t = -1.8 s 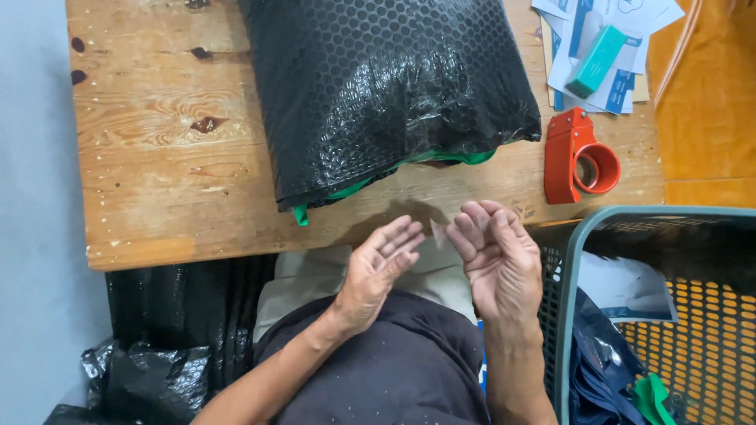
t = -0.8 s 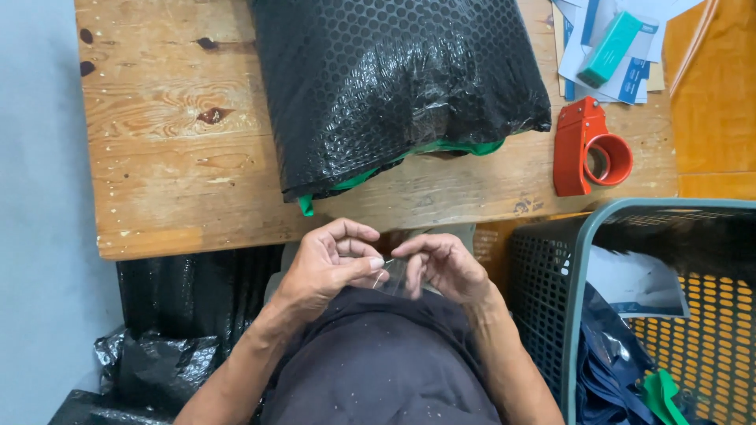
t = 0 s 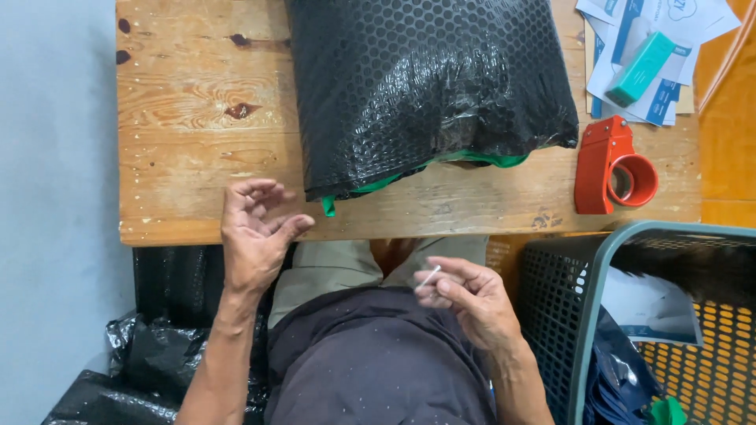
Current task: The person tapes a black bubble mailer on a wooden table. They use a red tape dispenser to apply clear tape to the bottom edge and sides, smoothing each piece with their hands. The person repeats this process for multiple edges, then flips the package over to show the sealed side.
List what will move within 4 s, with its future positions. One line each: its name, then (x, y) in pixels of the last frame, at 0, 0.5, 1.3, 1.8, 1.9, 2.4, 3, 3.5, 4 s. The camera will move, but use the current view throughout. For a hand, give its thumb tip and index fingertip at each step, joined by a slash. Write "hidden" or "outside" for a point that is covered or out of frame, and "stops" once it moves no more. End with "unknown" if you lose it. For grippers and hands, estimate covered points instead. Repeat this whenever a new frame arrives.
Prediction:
black bubble mailer package: (428, 83) (430, 83) (438, 77) (440, 76) (440, 74) (439, 72) (432, 61) (425, 57) (423, 57)
piece of clear tape: (429, 277) (403, 265) (368, 234) (361, 224) (359, 223) (360, 218) (362, 216) (361, 232) (367, 225)
left hand: (310, 222)/(278, 186) (336, 179)/(315, 162) (344, 175)/(366, 169) (349, 177)/(366, 172) (349, 177)/(365, 172) (345, 203)/(357, 177) (341, 195)/(351, 179) (339, 188)/(330, 194) (332, 189)/(360, 180)
right hand: (438, 286)/(427, 261) (410, 262)/(409, 232) (370, 231)/(371, 197) (362, 221)/(364, 191) (361, 215)/(362, 189) (361, 207)/(360, 185) (364, 212)/(372, 196) (371, 225)/(379, 210) (370, 240)/(371, 213)

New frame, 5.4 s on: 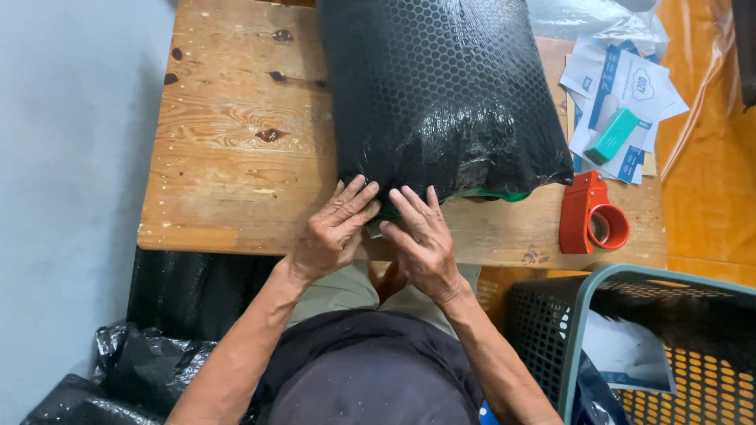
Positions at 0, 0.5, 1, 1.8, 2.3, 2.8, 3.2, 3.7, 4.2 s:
black bubble mailer package: (442, 94) (426, 88) (418, 87) (423, 89) (426, 84) (430, 90) (432, 92) stops
left hand: (364, 219)/(383, 206) (374, 224)/(375, 215) (374, 224)/(374, 211) (368, 211)/(354, 223) (366, 192)/(336, 187) (368, 192)/(343, 186) (367, 192)/(340, 183) (371, 201)/(336, 178) (378, 203)/(351, 184)
right hand: (389, 233)/(379, 226) (388, 225)/(380, 219) (379, 220)/(378, 217) (371, 198)/(400, 181) (376, 191)/(405, 167) (385, 188)/(405, 165) (380, 203)/(403, 164) (391, 208)/(414, 196) (386, 197)/(370, 220)

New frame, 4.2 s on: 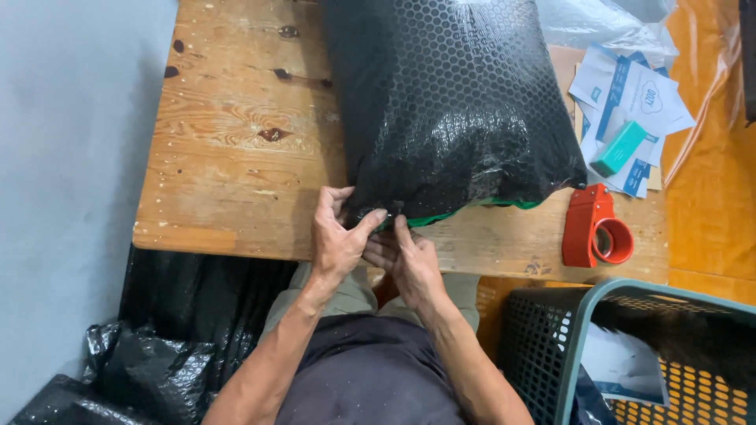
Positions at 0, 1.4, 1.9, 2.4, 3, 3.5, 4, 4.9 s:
left hand: (385, 208)/(358, 187) (387, 202)/(364, 197) (382, 202)/(371, 190) (378, 206)/(365, 193) (380, 197)/(364, 183) (379, 192)/(367, 191) (380, 205)/(367, 188) (376, 190)/(365, 183)
right hand: (394, 204)/(375, 225) (433, 229)/(432, 213) (393, 197)/(440, 133) (377, 201)/(434, 139) (378, 222)/(433, 134) (366, 219)/(430, 134) (371, 231)/(412, 144) (433, 152)/(491, 94)

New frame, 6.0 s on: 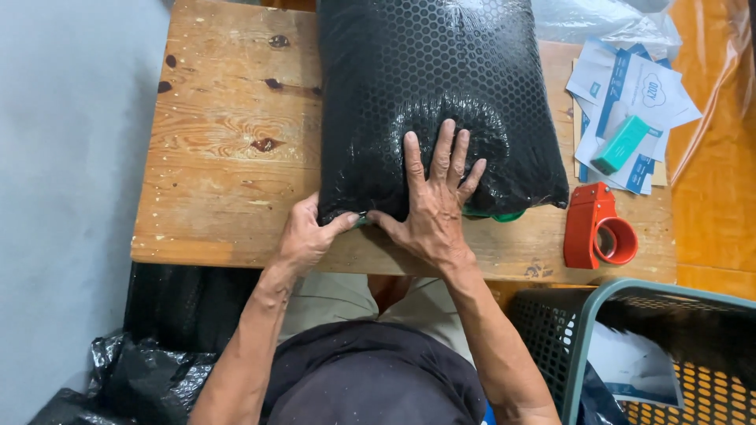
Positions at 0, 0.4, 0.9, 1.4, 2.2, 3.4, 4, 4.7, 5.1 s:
black bubble mailer package: (437, 104) (438, 104) (435, 107) (439, 108) (441, 109) (436, 108) (438, 103) (407, 114) (392, 111)
left hand: (358, 214)/(352, 192) (358, 220)/(318, 165) (353, 225)/(324, 163) (350, 225)/(324, 163) (359, 225)/(325, 164) (369, 198)/(349, 191) (366, 197)/(349, 185) (313, 235)/(302, 212) (235, 223)/(221, 196)
right hand: (367, 215)/(411, 135) (360, 222)/(410, 141) (379, 225)/(409, 138) (365, 232)/(409, 139) (385, 221)/(400, 155) (373, 235)/(394, 168) (368, 194)/(392, 165) (466, 198)/(531, 143) (372, 373)/(356, 313)

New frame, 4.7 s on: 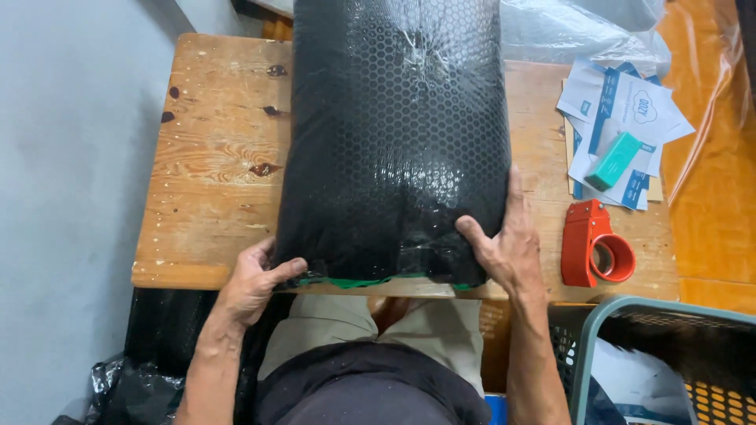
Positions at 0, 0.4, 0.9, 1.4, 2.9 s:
black bubble mailer package: (397, 139) (383, 136) (385, 133) (382, 131) (376, 123)
left hand: (307, 257)/(297, 235) (229, 248)/(218, 220) (270, 119)/(237, 57) (193, 48)/(208, 86) (332, 87)/(289, 43)
right hand: (456, 219)/(518, 166) (360, 399)/(346, 338) (469, 112)/(505, 54) (589, 61)/(586, 103) (426, 104)/(467, 59)

